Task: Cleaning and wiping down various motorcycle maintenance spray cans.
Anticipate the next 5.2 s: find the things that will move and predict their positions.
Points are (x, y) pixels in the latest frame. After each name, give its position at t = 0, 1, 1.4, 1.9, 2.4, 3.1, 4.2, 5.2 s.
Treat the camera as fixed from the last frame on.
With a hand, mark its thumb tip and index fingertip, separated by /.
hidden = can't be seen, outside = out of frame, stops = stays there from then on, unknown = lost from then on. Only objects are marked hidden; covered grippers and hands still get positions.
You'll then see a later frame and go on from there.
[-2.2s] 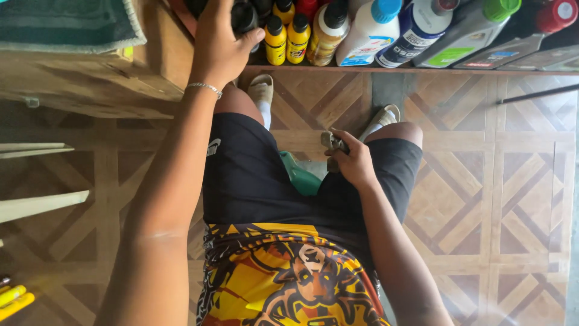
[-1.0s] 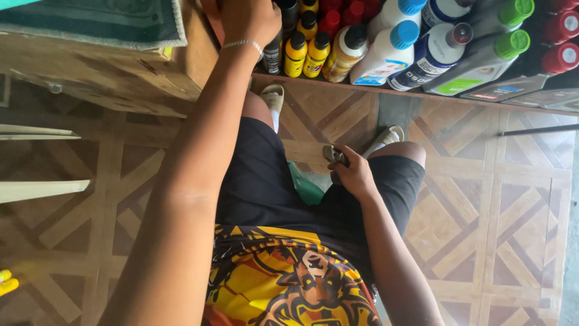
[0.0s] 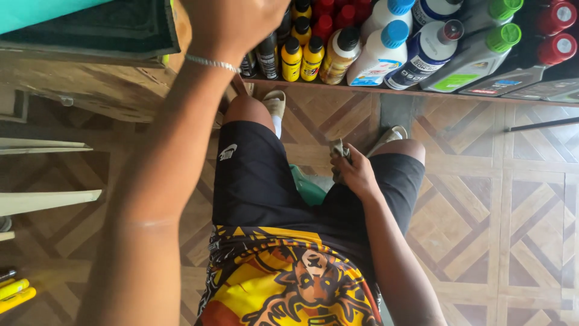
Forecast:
olive-gray wiping cloth: (339, 154) (319, 204) (338, 151) (311, 185) (349, 173) (383, 142) (385, 121) (293, 184)
black and yellow VS1 spray can: hidden (314, 135) (343, 176) (297, 138) (322, 177) (357, 131) (353, 131) (335, 107)
right hand: (330, 158)/(329, 154) (329, 213)/(314, 190) (339, 169)/(344, 117) (313, 200)/(317, 150) (338, 186)/(346, 131) (371, 152)/(392, 98) (380, 130)/(403, 73) (285, 197)/(300, 142)

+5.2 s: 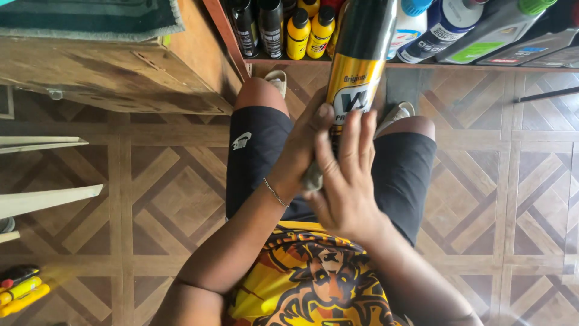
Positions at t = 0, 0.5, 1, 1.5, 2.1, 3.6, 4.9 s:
olive-gray wiping cloth: (313, 176) (409, 125) (341, 177) (355, 177) (385, 165) (319, 131) (348, 129)
black and yellow VS1 spray can: (356, 86) (391, 138) (355, 130) (361, 121) (359, 150) (307, 72) outside
left hand: (330, 111)/(346, 85) (365, 159)/(379, 119) (326, 138)/(357, 134) (317, 132)/(357, 132) (325, 141)/(361, 169) (316, 90)/(297, 28) outside
right hand: (304, 189)/(320, 129) (424, 96)/(471, 25) (336, 171)/(383, 102) (284, 234)/(271, 205) (416, 131)/(459, 55) (302, 128)/(318, 56) (350, 121)/(346, 107)

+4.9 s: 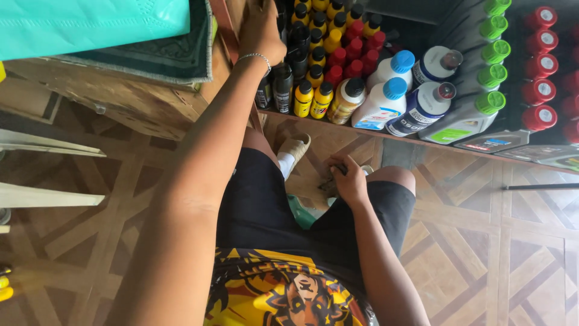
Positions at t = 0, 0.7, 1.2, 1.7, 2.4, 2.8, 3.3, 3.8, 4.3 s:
olive-gray wiping cloth: (333, 177) (330, 176) (332, 178) (345, 172) (344, 163) (373, 229) (361, 223) (364, 221) (368, 210)
black and yellow VS1 spray can: hidden hidden (280, 27) outside (321, 202) (296, 182) (297, 179) (297, 181) (304, 185)
left hand: (265, 43)/(273, 13) (278, 39)/(277, 15) (281, 34)/(277, 15) (309, 13)/outside (337, 224)/(333, 183) (334, 185)/(319, 169) (328, 188)/(321, 175) (328, 189)/(321, 175) (335, 193)/(322, 174)
right hand: (334, 171)/(333, 159) (330, 169)/(328, 158) (331, 171)/(328, 160) (359, 154)/(355, 145) (337, 172)/(342, 156) (393, 234)/(414, 219) (331, 235)/(347, 200) (333, 225)/(344, 209) (345, 205)/(349, 199)

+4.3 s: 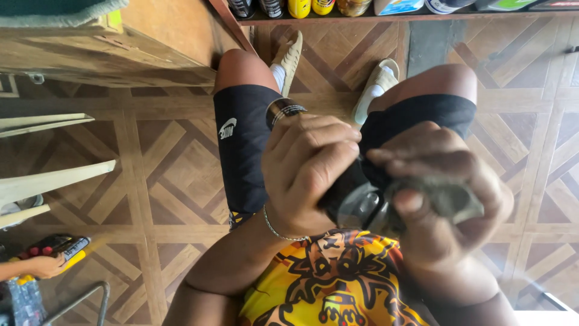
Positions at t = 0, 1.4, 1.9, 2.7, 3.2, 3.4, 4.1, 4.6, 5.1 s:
olive-gray wiping cloth: (439, 199) (395, 181) (430, 161) (386, 217) (389, 251) (421, 269) (405, 257) (420, 231) (410, 253)
black and yellow VS1 spray can: (327, 168) (316, 157) (333, 191) (323, 180) (320, 201) (296, 205) (330, 193) (341, 197) (309, 176)
left hand: (379, 172)/(357, 149) (355, 151)/(337, 127) (374, 233)/(365, 166) (345, 243)/(362, 155) (344, 246)/(351, 175) (284, 269)/(349, 193) (341, 242)/(365, 173) (377, 222)/(363, 162) (357, 227)/(352, 168)
right hand: (400, 195)/(401, 176) (363, 187)/(354, 148) (450, 133)/(432, 114) (362, 197)/(374, 192) (385, 247)/(367, 242) (454, 255)/(425, 248) (377, 232)/(386, 212) (391, 228)/(387, 203) (402, 252)/(385, 243)

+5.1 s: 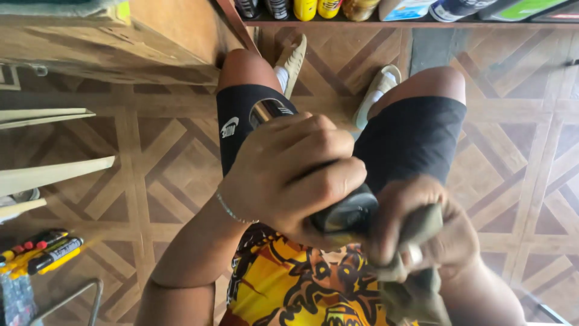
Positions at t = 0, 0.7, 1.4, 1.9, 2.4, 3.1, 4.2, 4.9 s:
olive-gray wiping cloth: (414, 254) (409, 226) (401, 254) (436, 230) (399, 201) (332, 175) (351, 163) (369, 137)
black and yellow VS1 spray can: (317, 174) (320, 190) (325, 187) (345, 188) (338, 185) (292, 129) (308, 151) (325, 100)
left hand: (363, 226)/(359, 168) (344, 226)/(346, 167) (379, 224)/(376, 167) (385, 206)/(370, 150) (376, 228)/(365, 156) (240, 100)/(292, 67) (250, 110)/(298, 81) (315, 112)/(324, 67)
right hand: (406, 253)/(389, 243) (412, 239)/(399, 215) (350, 244)/(350, 234) (402, 225)/(402, 210) (378, 207)/(365, 177) (319, 251)/(353, 147) (332, 230)/(323, 164) (353, 173)/(361, 115)

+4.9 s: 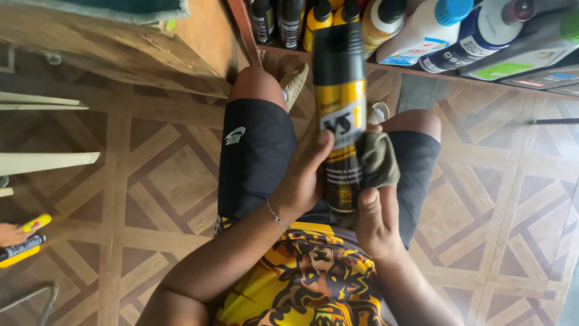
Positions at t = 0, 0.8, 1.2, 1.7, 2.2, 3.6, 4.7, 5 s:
olive-gray wiping cloth: (378, 160) (382, 127) (384, 132) (357, 162) (352, 168) (356, 171) (373, 174) (390, 161)
black and yellow VS1 spray can: (341, 122) (362, 157) (344, 153) (325, 114) (319, 111) (327, 113) stops
left hand: (334, 131)/(342, 94) (344, 162)/(364, 140) (324, 147)/(345, 122) (317, 122)/(323, 91) (314, 121)/(315, 91) (317, 130)/(323, 94) (311, 123)/(320, 84) (315, 124)/(324, 90)
right hand: (361, 191)/(372, 140) (379, 145)/(408, 78) (393, 128)/(342, 116) (340, 183)/(320, 184) (313, 205)/(314, 184) (313, 211)/(334, 137) (380, 180)/(356, 141) (433, 178)/(400, 122)

